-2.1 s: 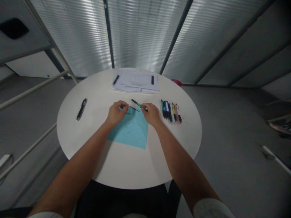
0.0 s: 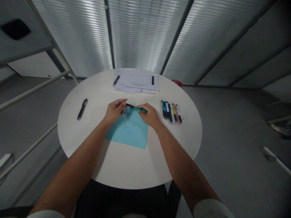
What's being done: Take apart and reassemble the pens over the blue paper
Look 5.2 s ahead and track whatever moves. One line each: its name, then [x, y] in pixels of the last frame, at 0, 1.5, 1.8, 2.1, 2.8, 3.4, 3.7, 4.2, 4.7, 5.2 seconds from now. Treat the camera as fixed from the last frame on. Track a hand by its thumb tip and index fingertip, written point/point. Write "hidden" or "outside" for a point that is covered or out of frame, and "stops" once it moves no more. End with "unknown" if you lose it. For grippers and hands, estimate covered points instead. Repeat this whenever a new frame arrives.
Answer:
green pen with black grip: [137, 108] [146, 101] [145, 104] [143, 106] [143, 107] [142, 107] [141, 108] [140, 109] [140, 109] [143, 105]
thin ink refill: [134, 109] [134, 109] [134, 109] [134, 109] [133, 104] [124, 101] [120, 99] [120, 99] [124, 101] [134, 96]
left hand: [127, 103]/[127, 101] [124, 108]/[126, 105] [124, 108]/[126, 106] [124, 108]/[126, 106] [124, 108]/[127, 107] [126, 101]/[127, 103] [121, 97]/[121, 100] [121, 98]/[121, 100] [127, 102]/[127, 102] [127, 111]/[129, 108]
right hand: [138, 110]/[136, 108] [145, 105]/[146, 103] [145, 107]/[145, 105] [143, 109]/[142, 107] [140, 108]/[141, 109] [138, 108]/[139, 110] [138, 108]/[139, 112] [137, 109]/[138, 113] [137, 108]/[138, 112] [141, 105]/[139, 109]

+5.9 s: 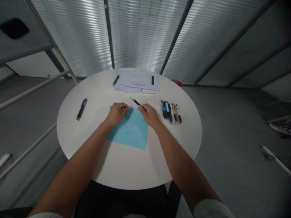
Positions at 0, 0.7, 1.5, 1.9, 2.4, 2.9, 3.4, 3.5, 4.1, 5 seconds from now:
small pen spring: [127, 108] [126, 101] [126, 102] [127, 102] [127, 103] [126, 103] [127, 104] stops
left hand: [128, 109]/[129, 110] [126, 102]/[127, 101] [126, 103]/[126, 102] [126, 102]/[126, 102] [126, 103]/[127, 103] [125, 102]/[126, 103] [126, 103]/[127, 104] [126, 104]/[127, 104] [127, 106]/[127, 104] [129, 108]/[128, 106]
right hand: [139, 106]/[139, 111] [137, 108]/[138, 113] [137, 109]/[138, 113] [137, 109]/[138, 113] [136, 110]/[138, 112] stops

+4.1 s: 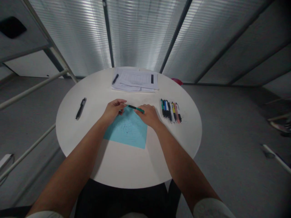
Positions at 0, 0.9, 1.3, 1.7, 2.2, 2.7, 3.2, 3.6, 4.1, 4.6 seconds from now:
silver pen tip cone: [123, 112] [123, 112] [123, 112] [123, 112] [124, 111] [123, 106] [124, 105] [124, 105] [124, 104] [126, 106]
left hand: [126, 105]/[126, 103] [128, 107]/[127, 105] [128, 107]/[127, 105] [124, 107]/[125, 103] [124, 112]/[126, 111] [125, 108]/[126, 105] [126, 107]/[125, 105] [126, 107]/[126, 105] [126, 106]/[125, 105] [127, 108]/[127, 106]

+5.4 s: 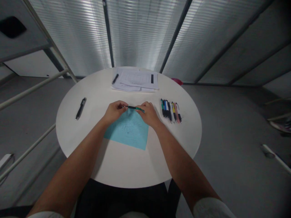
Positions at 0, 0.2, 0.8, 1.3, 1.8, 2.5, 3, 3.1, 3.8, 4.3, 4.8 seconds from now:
right hand: [136, 110]/[134, 107] [136, 110]/[135, 105] [138, 109]/[138, 108] [137, 108]/[134, 107] [136, 108]/[136, 110] [137, 108]/[136, 112] [135, 109]/[136, 110] [136, 109]/[136, 111] [138, 107]/[137, 113] [136, 110]/[136, 109] [136, 108]/[134, 110]

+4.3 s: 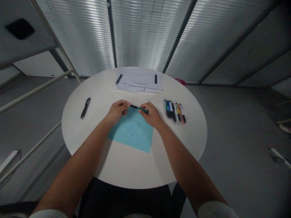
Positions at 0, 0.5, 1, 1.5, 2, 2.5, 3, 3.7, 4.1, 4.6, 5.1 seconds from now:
green pen with black grip: [140, 109] [139, 110] [139, 109] [139, 101] [155, 111] [158, 111] [150, 104] [154, 108] [150, 110] [158, 108] [152, 109]
silver pen tip cone: [130, 105] [129, 106] [128, 104] [127, 102] [148, 121] [150, 120] [137, 102] [144, 115] [142, 118] [147, 112] [153, 123]
left hand: [130, 105]/[128, 105] [131, 107]/[128, 106] [129, 105]/[127, 105] [128, 104]/[126, 103] [124, 106]/[124, 103] stops
right hand: [139, 111]/[139, 109] [140, 109]/[137, 110] [143, 105]/[141, 108] [154, 98]/[148, 99] [165, 94]/[160, 102] [167, 95]/[164, 101] [154, 98]/[150, 103] [147, 110]/[145, 113] [144, 112]/[143, 117] [152, 107]/[148, 110] [148, 102]/[151, 96]

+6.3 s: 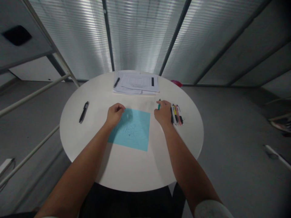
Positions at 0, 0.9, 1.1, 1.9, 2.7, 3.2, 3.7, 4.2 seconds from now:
black pen: [84, 112] [84, 112] [84, 112] [87, 112] [115, 109] [131, 110] [134, 106] [134, 107]
left hand: [123, 111]/[124, 110] [123, 111]/[125, 110] [122, 110]/[123, 109] [102, 106]/[102, 107] [118, 108]/[120, 106] [128, 110]/[129, 106] [123, 105]/[123, 106] [123, 105]/[123, 107]
right hand: [157, 110]/[157, 102] [141, 115]/[138, 115] [142, 114]/[138, 114] [142, 114]/[139, 114] [142, 113]/[138, 110] [139, 110]/[139, 111] [148, 103]/[144, 105] [147, 103]/[145, 104]

